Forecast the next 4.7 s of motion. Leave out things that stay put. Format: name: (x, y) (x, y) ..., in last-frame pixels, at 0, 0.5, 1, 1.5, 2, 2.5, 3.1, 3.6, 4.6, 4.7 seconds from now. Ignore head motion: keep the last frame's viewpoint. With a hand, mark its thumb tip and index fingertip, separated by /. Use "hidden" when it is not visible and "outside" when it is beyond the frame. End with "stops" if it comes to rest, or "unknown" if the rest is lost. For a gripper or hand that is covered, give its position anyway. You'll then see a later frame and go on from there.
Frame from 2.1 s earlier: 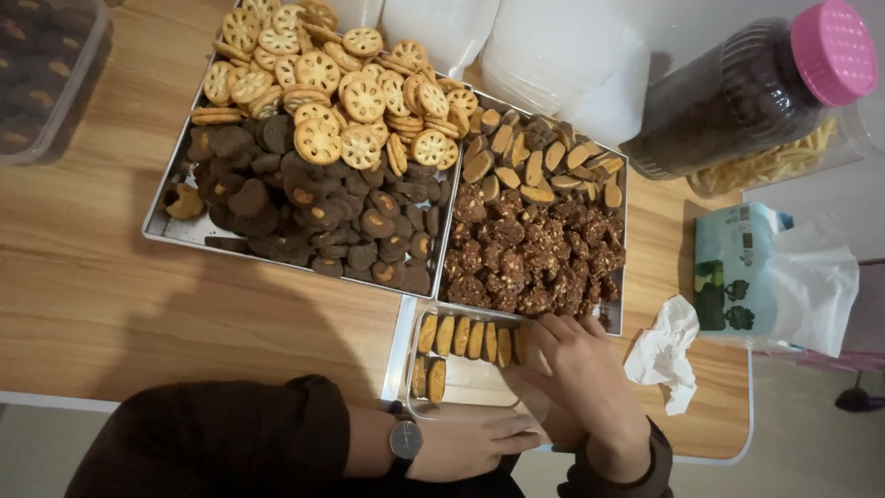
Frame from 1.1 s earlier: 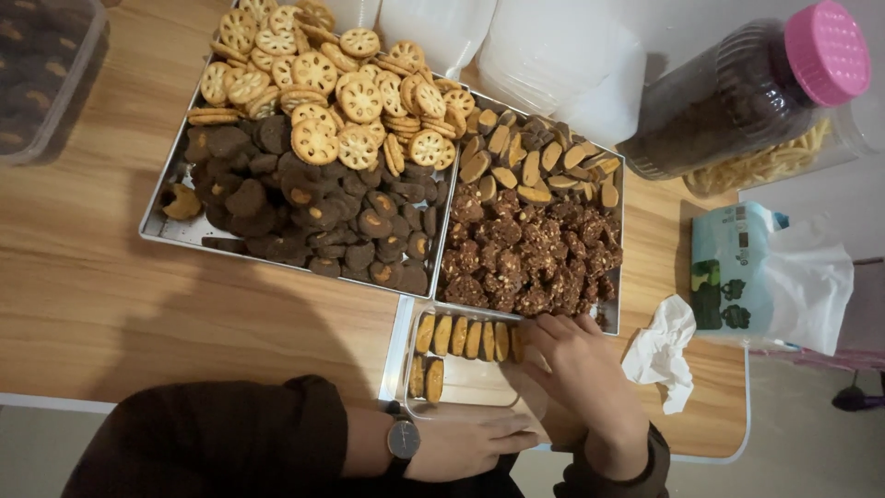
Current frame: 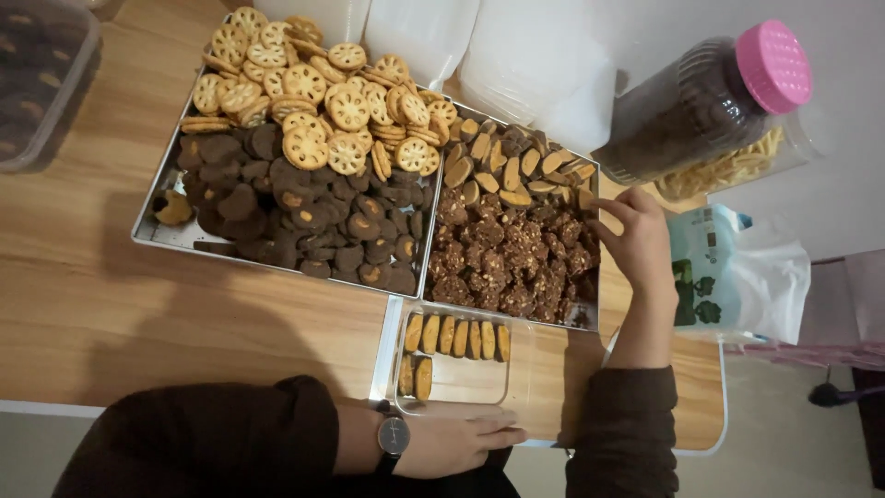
chocolate-edged oblong cookie: (586, 201) (591, 200) (504, 325) (446, 392) (440, 386) stops
left hand: (463, 448)/(471, 447) (468, 453)/(469, 447) (471, 462)/(467, 454) (467, 462)/(464, 454) (473, 464)/(472, 457) (481, 459)/(502, 446) (482, 456)/(518, 439) (480, 458)/(497, 448) (478, 460)/(481, 452) (478, 460)/(477, 454)
right hand: (590, 222)/(595, 200) (595, 205)/(606, 194) (511, 329)/(501, 320) (454, 385)/(440, 372) (442, 374)/(436, 362) (434, 393)/(431, 364) (423, 395)/(425, 362) (432, 393)/(442, 370) (436, 392)/(453, 369) (437, 394)/(454, 370)

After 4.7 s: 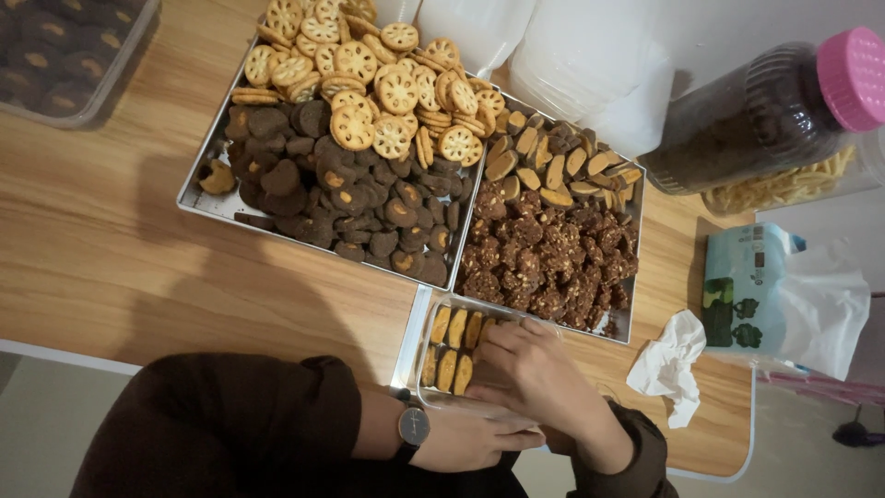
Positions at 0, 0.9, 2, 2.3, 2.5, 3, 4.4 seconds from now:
chocolate-edged oblong cookie: (556, 198) (556, 198) (556, 198) (556, 198) (556, 198) (556, 198) (580, 194)
right hand: (464, 388)/(483, 366) (472, 368)/(474, 328) (485, 355)/(490, 338) (570, 282)/(565, 262) (592, 221)/(593, 202) (570, 206)/(580, 203) (592, 196)/(597, 197)

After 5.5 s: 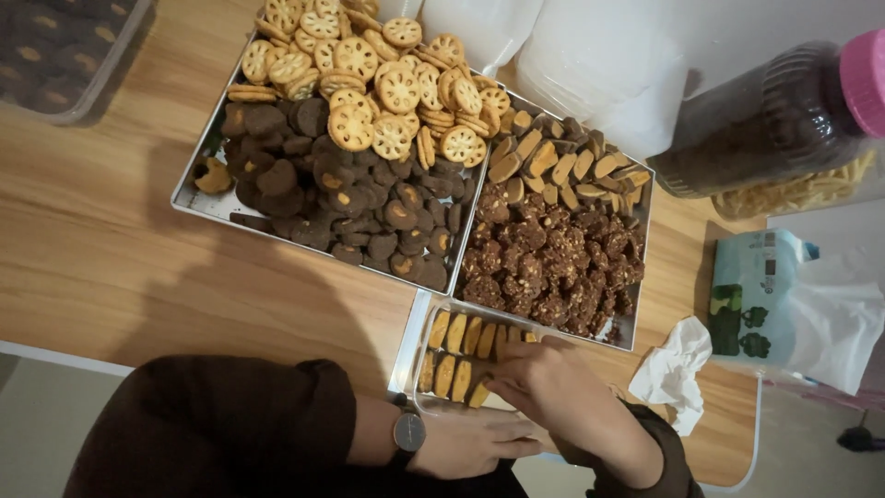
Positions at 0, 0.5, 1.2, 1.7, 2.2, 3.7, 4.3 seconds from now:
left hand: (493, 466)/(491, 459) (496, 458)/(541, 450) (495, 459)/(526, 455) (495, 455)/(517, 455) (497, 456)/(521, 454) (498, 458)/(492, 459) (501, 460)/(502, 460)
right hand: (487, 383)/(490, 382) (493, 373)/(507, 394) (483, 396)/(495, 389) stops

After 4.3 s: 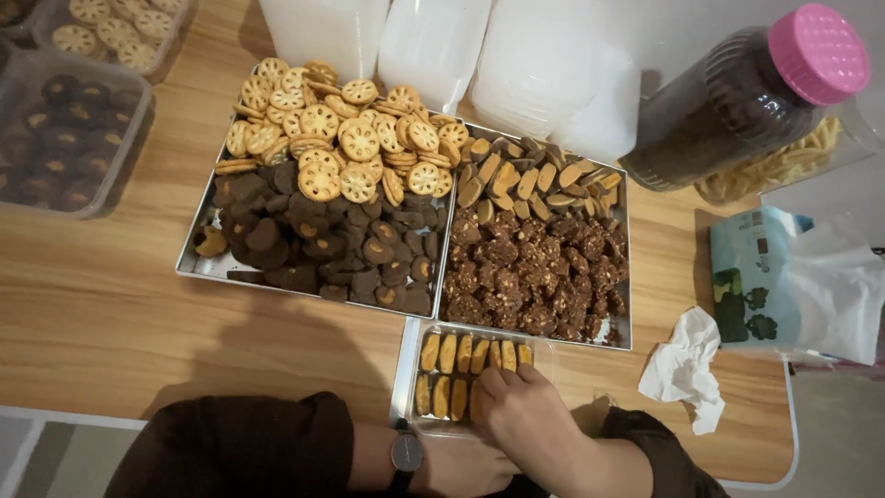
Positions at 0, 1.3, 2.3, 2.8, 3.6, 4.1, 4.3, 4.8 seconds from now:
chocolate-edged oblong cookie: hidden (599, 202) (535, 380) (517, 401) (512, 403) (499, 401) stops
left hand: (513, 476)/(516, 476) (493, 482)/(494, 474) (493, 487)/(494, 477) (493, 481)/(493, 474) (499, 485)/(493, 476) stops
right hand: (491, 404)/(490, 406) (579, 201)/(590, 188) (536, 389)/(534, 380) (518, 404)/(525, 406) (520, 394)/(555, 408) (506, 406)/(535, 420) (511, 407)/(539, 419) (498, 411)/(513, 418)

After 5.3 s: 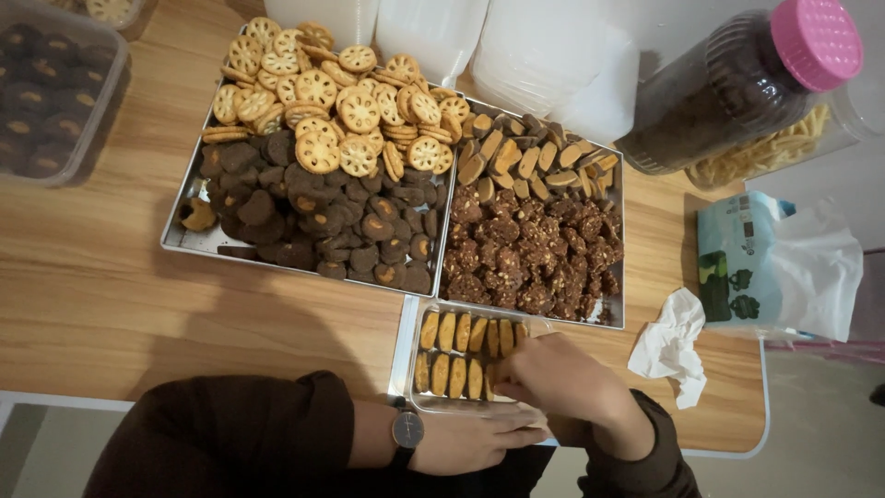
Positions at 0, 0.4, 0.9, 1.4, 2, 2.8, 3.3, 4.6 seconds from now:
chocolate-edged oblong cookie: hidden hidden hidden hidden hidden hidden (571, 168) (575, 237)
right hand: (499, 384)/(527, 395) (495, 379)/(504, 387) (497, 375)/(503, 387) (491, 379)/(505, 388) (580, 213)/(581, 207) (541, 177)/(550, 149) (561, 161)/(568, 150) (599, 244)/(577, 242)

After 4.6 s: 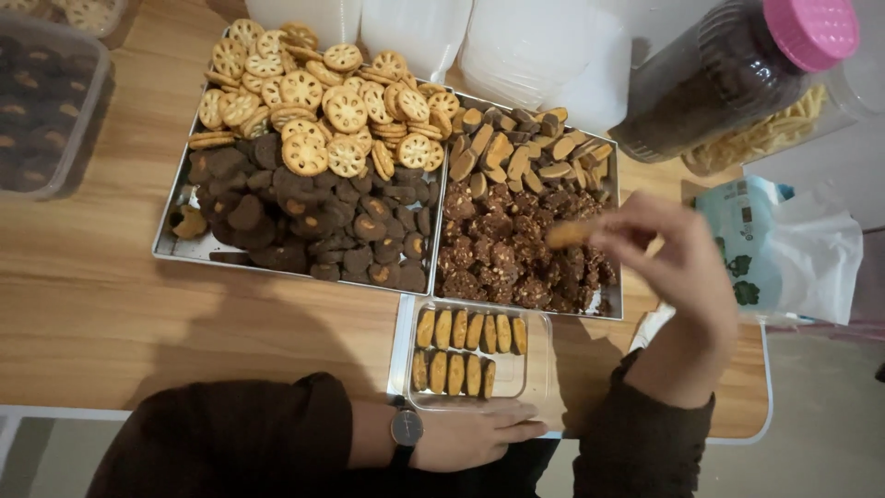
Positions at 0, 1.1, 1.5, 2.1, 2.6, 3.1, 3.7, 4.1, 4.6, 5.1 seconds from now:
chocolate-edged oblong cookie: (568, 234) (506, 382) stops
right hand: (592, 240)/(570, 238) (516, 371)/(506, 365) (512, 371)/(509, 365) (509, 370)/(513, 365) (505, 364)/(505, 360) (494, 380)/(514, 369) (517, 380)/(554, 376) (515, 365)/(524, 375) stops

